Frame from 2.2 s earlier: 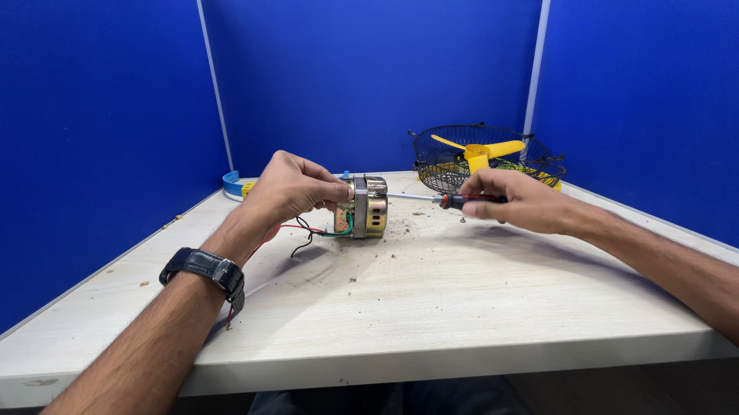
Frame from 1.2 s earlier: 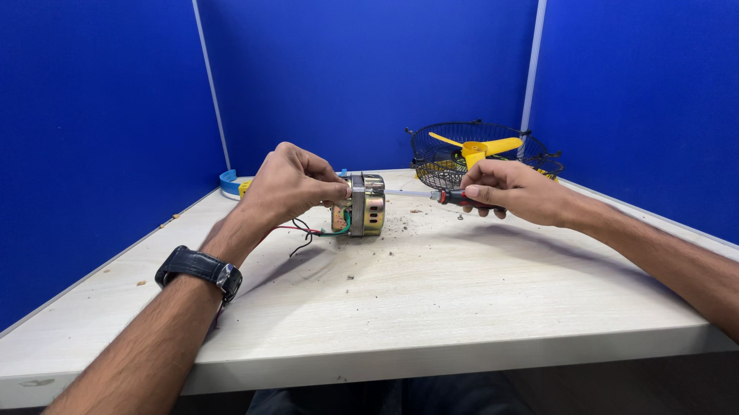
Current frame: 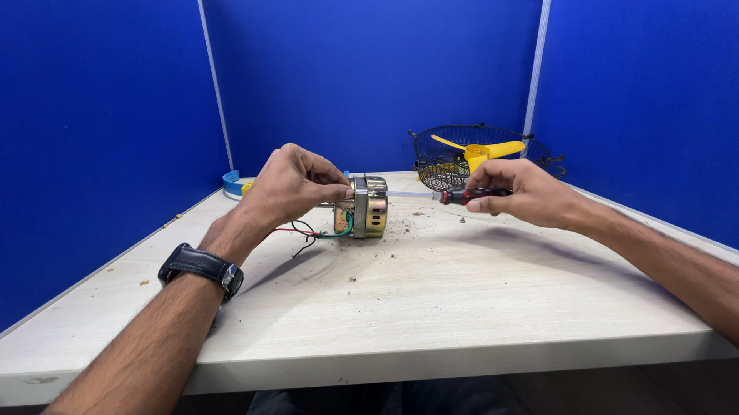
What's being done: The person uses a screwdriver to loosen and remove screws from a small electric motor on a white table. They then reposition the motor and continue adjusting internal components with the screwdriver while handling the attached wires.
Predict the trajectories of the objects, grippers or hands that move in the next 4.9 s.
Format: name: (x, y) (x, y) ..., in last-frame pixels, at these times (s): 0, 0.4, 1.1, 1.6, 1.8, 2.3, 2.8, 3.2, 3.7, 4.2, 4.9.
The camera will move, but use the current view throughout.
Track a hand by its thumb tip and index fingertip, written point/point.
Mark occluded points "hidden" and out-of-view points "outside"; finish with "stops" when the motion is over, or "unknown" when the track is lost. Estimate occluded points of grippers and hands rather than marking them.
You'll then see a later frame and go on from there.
right hand: (471, 207)/(468, 197) (469, 216)/(472, 197) (468, 203)/(461, 205) (466, 204)/(460, 203) (470, 220)/(474, 196) (469, 213)/(470, 200) (469, 210)/(465, 201) (466, 215)/(467, 198) (463, 221)/(469, 198) (464, 221)/(470, 199) (465, 208)/(463, 207)

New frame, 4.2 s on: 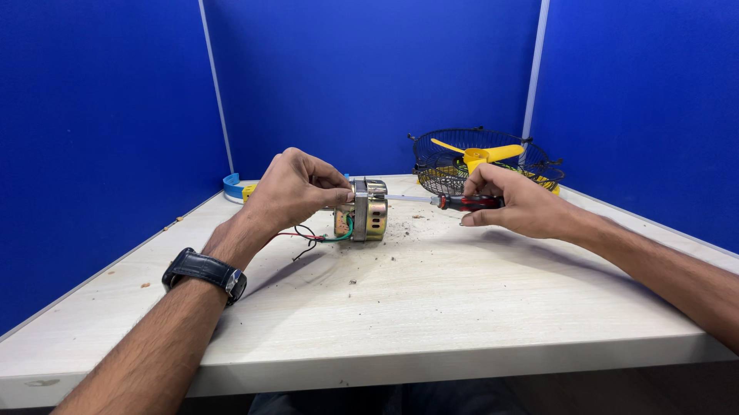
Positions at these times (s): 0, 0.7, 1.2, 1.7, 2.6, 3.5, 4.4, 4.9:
right hand: (464, 223)/(469, 201) (465, 210)/(462, 209) (465, 212)/(460, 207) (466, 208)/(462, 207) (467, 215)/(469, 204) (464, 224)/(472, 204) (463, 207)/(462, 212) (463, 209)/(460, 212)

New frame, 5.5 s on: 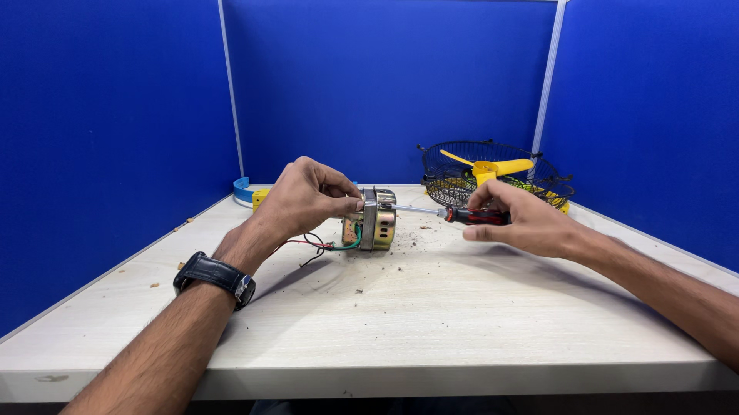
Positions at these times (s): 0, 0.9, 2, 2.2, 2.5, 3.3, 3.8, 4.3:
right hand: (469, 234)/(471, 211) (471, 222)/(470, 224) (472, 239)/(479, 213) (474, 223)/(474, 215) (469, 239)/(474, 212) (472, 220)/(468, 221) stops

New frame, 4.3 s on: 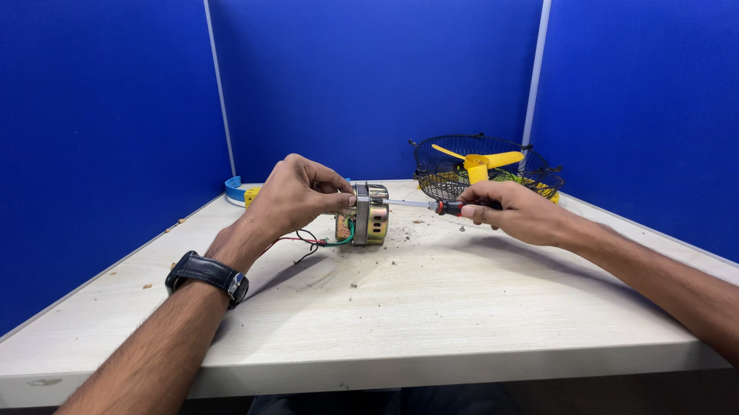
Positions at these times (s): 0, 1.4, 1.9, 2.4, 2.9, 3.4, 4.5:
right hand: (464, 215)/(462, 217) (463, 219)/(465, 218) (463, 216)/(468, 213) (465, 222)/(470, 204) (463, 227)/(470, 202) (461, 231)/(468, 205) (466, 219)/(465, 209)

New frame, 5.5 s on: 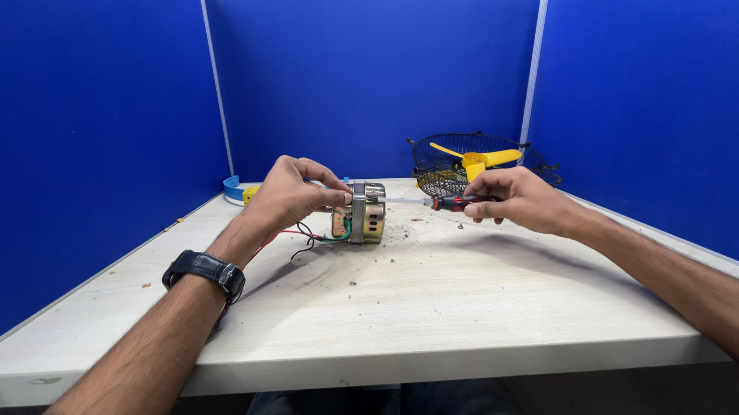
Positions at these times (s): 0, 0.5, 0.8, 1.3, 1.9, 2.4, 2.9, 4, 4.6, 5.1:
right hand: (468, 212)/(466, 205) (464, 208)/(468, 204) (457, 224)/(465, 198) (465, 219)/(469, 201) (467, 207)/(464, 207) (467, 205)/(461, 209) (467, 207)/(463, 210) (466, 218)/(469, 205) (466, 222)/(464, 206) (460, 226)/(462, 203)

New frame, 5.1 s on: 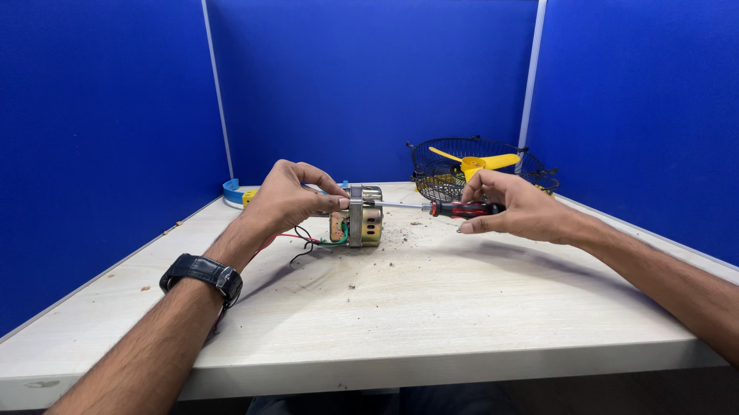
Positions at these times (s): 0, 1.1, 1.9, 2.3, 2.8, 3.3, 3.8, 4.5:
left hand: (344, 205)/(340, 201) (345, 207)/(343, 202) (344, 204)/(343, 199) (345, 206)/(345, 202) (341, 204)/(342, 199) (338, 204)/(340, 199) (345, 199)/(345, 200) (336, 185)/(339, 188)
right hand: (460, 230)/(462, 207) (466, 216)/(460, 205) (456, 219)/(450, 203) (452, 224)/(458, 212) (450, 210)/(453, 190) (448, 206)/(459, 202) (452, 205)/(463, 208) (461, 219)/(477, 215)

